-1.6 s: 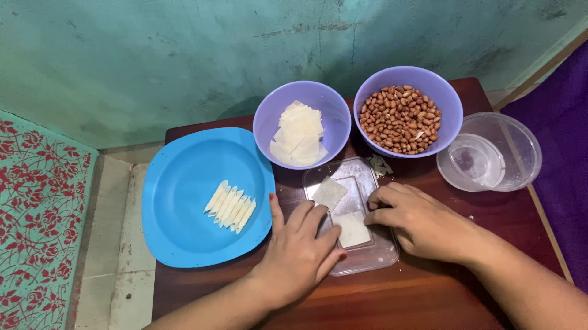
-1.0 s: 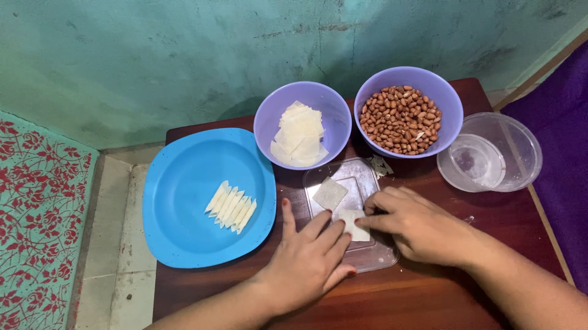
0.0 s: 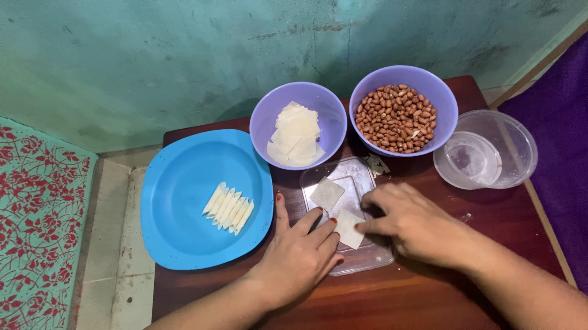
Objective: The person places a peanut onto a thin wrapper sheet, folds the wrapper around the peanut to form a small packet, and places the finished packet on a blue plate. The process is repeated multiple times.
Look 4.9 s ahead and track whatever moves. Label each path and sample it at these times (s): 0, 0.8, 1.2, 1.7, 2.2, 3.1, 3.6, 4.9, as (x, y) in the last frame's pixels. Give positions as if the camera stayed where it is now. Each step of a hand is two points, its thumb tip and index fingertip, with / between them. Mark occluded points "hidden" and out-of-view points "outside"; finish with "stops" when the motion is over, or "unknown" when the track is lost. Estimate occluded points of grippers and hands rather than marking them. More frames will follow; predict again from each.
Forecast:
left hand: (344, 256)/(333, 238) (346, 262)/(346, 228) (342, 256)/(334, 227) (342, 258)/(336, 229) (343, 259)/(336, 230) (345, 259)/(339, 238) (342, 262)/(340, 237) (350, 257)/(337, 246)
right hand: (394, 235)/(355, 224) (387, 227)/(352, 213) (390, 225)/(350, 214) (389, 228)/(356, 223) (386, 221)/(346, 204) (374, 227)/(356, 232) (376, 227)/(354, 226) (409, 106)/(393, 108)

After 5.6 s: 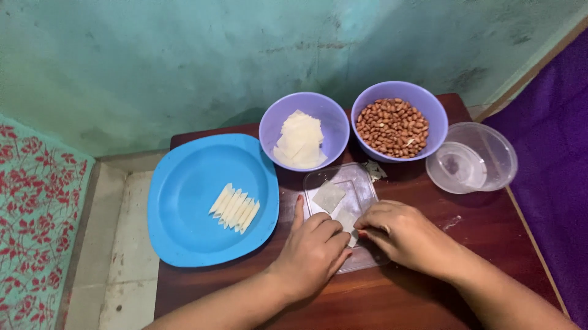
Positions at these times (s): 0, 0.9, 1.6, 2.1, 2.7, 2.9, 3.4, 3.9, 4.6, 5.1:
left hand: (351, 249)/(342, 244) (346, 239)/(341, 246) (347, 237)/(339, 239) (346, 248)/(341, 244) (345, 244)/(341, 245) (343, 242)/(344, 241) (347, 249)/(341, 244) (345, 244)/(340, 243) stops
right hand: (358, 235)/(356, 231) (356, 235)/(349, 233) (349, 243)/(345, 236) (353, 244)/(348, 240) (351, 243)/(351, 242) (351, 241)/(351, 240) (351, 234)/(356, 235) (352, 241)/(356, 239) stops

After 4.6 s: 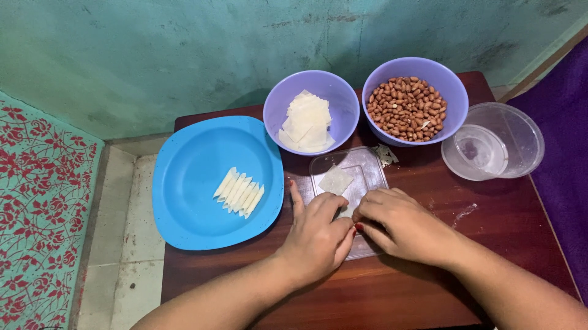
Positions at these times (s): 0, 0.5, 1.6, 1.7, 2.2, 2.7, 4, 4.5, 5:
left hand: (351, 231)/(345, 231) (351, 228)/(344, 230) (348, 227)/(345, 229) (348, 230)/(346, 227) (346, 227)/(346, 225) (347, 226)/(343, 225) (345, 226)/(342, 218) (345, 222)/(339, 219) (343, 228)/(345, 229)
right hand: (361, 227)/(360, 225) (361, 227)/(362, 226) (357, 230)/(358, 225) (355, 230)/(359, 225) (355, 228)/(362, 224) (356, 228)/(359, 223) (354, 224)/(349, 218) (352, 227)/(347, 214) (353, 231)/(348, 228)

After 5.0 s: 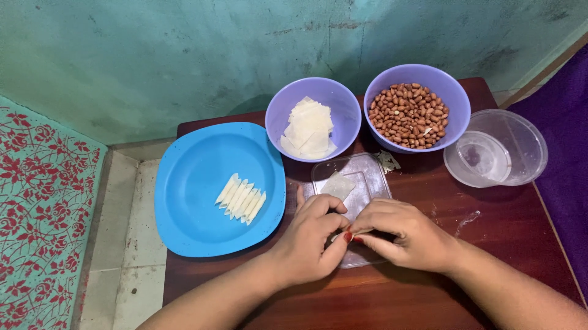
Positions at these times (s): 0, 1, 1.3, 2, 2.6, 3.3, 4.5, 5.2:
thin white wrapper sheet: (353, 235) (362, 227) (360, 225) (301, 185) (206, 172) (221, 180) (225, 182) (219, 182)
left hand: (345, 235)/(348, 236) (349, 234)/(350, 232) (347, 233)/(350, 231) (289, 201)/(298, 194) (201, 181)/(206, 175) (213, 187)/(222, 184) (212, 182)/(222, 176) (204, 167)/(210, 156)
right hand: (355, 238)/(350, 235) (361, 234)/(351, 226) (360, 229)/(352, 226) (371, 212)/(358, 192) (361, 225)/(355, 218) (358, 228)/(353, 224) (358, 231)/(352, 227) (361, 215)/(348, 192)

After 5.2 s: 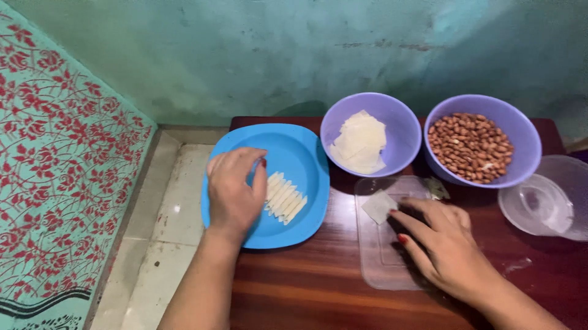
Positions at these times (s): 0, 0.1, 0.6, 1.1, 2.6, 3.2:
thin white wrapper sheet: (379, 206) (379, 207) (397, 226) (394, 227) stops
left hand: (258, 164)/(265, 155) (298, 190)/(303, 195) (401, 278)/(391, 252) (400, 275)/(393, 246) (251, 182)/(269, 187) (251, 178)/(260, 181)
right hand: (402, 239)/(392, 214) (399, 242)/(387, 213) (406, 243)/(402, 239) (444, 230)/(436, 220) (498, 158)/(504, 135) (502, 156)/(505, 136)

